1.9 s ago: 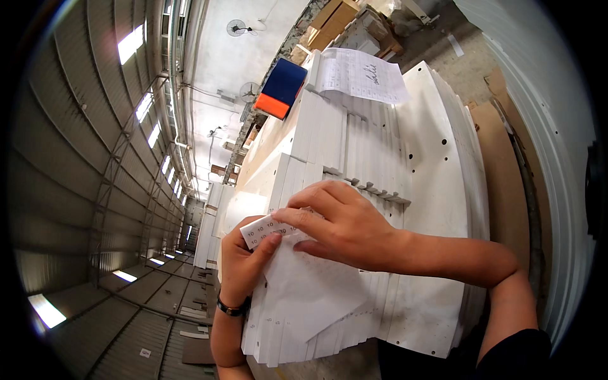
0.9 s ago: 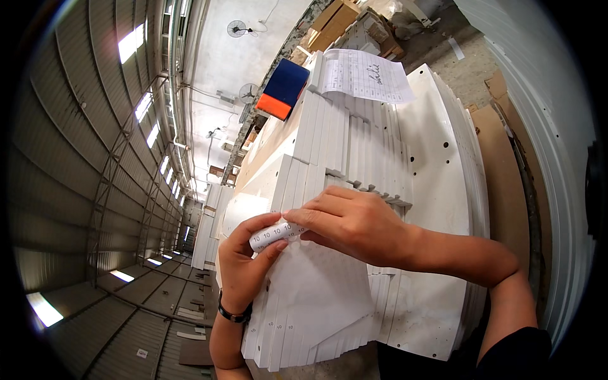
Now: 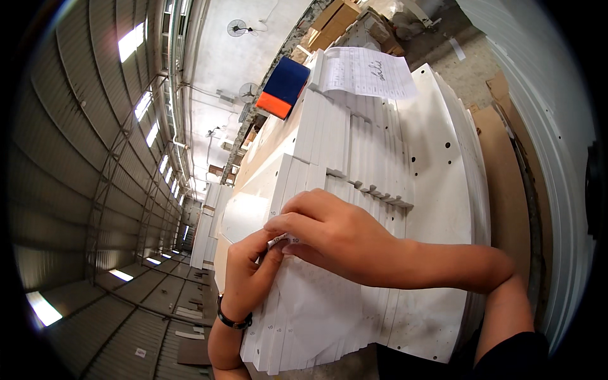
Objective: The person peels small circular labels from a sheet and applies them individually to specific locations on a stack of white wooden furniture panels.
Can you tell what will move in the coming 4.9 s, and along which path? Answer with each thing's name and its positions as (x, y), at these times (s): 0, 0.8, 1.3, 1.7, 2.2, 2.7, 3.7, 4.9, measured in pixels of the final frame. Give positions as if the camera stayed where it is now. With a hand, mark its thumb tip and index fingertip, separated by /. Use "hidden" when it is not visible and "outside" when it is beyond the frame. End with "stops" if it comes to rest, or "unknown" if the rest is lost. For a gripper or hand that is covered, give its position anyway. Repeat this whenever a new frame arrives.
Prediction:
white sheet of round number labels: (315, 298) (322, 302) (323, 305) (300, 307) (299, 310) (304, 308) (313, 310) (314, 310)
left hand: (282, 244)/(285, 236) (268, 239)/(286, 237) (257, 242)/(278, 241) (238, 243)/(251, 256) (236, 250)/(251, 260) (242, 247)/(256, 257) (254, 258)/(267, 268) (252, 257)/(265, 267)
right hand: (292, 250)/(279, 227) (302, 249)/(285, 234) (309, 266)/(298, 263) (395, 235)/(392, 230) (403, 247)/(402, 243) (402, 241)/(402, 240) (402, 243)/(402, 240) (422, 185)/(419, 178)

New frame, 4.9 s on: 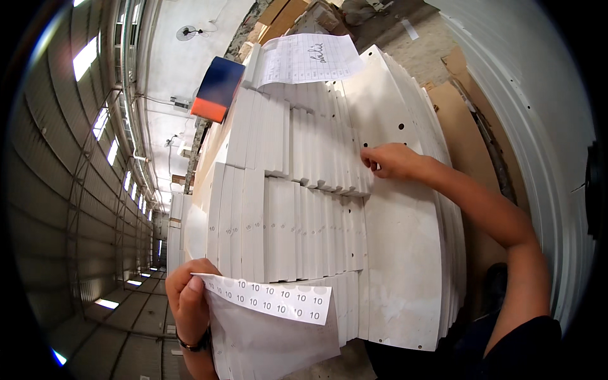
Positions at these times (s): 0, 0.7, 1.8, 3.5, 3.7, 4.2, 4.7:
left hand: (195, 280)/(214, 285) (190, 282)/(210, 289) (192, 285)/(202, 298) (190, 281)/(200, 296) (190, 283)/(200, 296) (192, 289)/(203, 302) (187, 278)/(197, 290)
right hand: (377, 171)/(373, 165) (369, 168)/(366, 164) (360, 163)/(360, 158) (363, 168)/(351, 159) (364, 171)/(353, 163) (362, 170)/(356, 166) (359, 153)/(352, 148)

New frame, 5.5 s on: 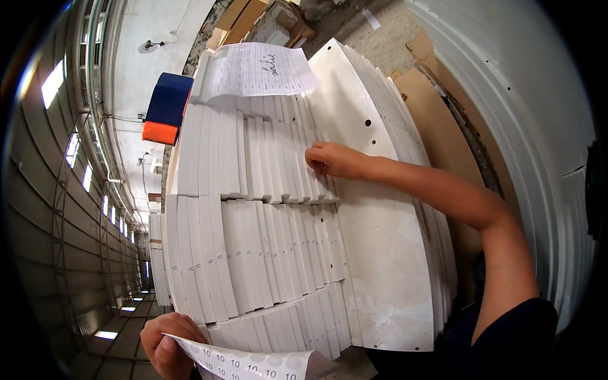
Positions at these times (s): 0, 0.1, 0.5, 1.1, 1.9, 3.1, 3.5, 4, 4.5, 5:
white sheet of round number labels: (253, 364) (258, 363) (248, 318) (253, 317) (262, 343) (261, 332) stops
left hand: (166, 336)/(182, 342) (172, 336)/(187, 339) (183, 314)/(185, 317) (180, 307)/(187, 308) (214, 308)/(212, 291) (202, 313)/(212, 298) (201, 316)/(211, 301) (197, 315)/(208, 301) unknown
right hand: (320, 173)/(317, 169) (318, 169)/(317, 167) (263, 147)/(267, 142) (224, 286)/(220, 266) (227, 304)/(219, 302) (283, 147)/(283, 146) (322, 171)/(322, 167) (314, 161)/(315, 155) (314, 170)/(312, 162) (307, 173)/(301, 160)

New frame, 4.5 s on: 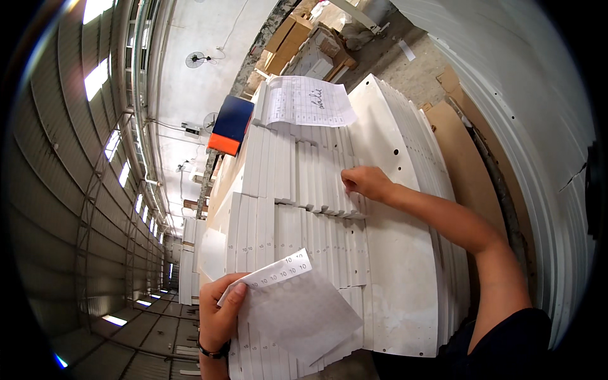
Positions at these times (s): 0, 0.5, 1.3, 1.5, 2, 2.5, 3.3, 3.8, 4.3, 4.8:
right hand: (350, 190)/(349, 183) (344, 192)/(340, 181) (338, 187)/(328, 182) (341, 194)/(329, 190) (336, 187)/(333, 184) (283, 210)/(275, 210) (281, 244)/(281, 240) (308, 173)/(310, 172) (334, 194)/(337, 193) (326, 189)/(326, 184)

